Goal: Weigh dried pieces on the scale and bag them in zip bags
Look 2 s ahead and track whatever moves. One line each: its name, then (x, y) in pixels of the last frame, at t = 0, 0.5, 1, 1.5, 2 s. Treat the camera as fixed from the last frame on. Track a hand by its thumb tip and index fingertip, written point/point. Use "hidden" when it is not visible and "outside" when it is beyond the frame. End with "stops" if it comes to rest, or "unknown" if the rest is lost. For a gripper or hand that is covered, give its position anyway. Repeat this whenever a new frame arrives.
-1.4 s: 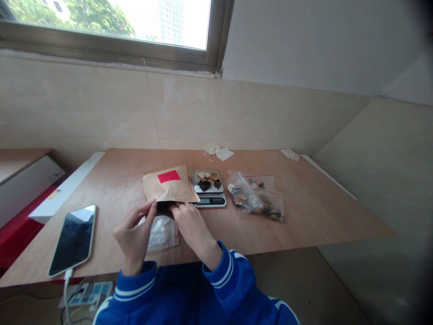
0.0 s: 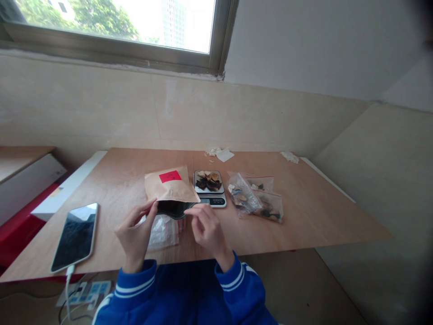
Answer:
right hand: (196, 214)/(184, 210) (176, 211)/(170, 207) unknown

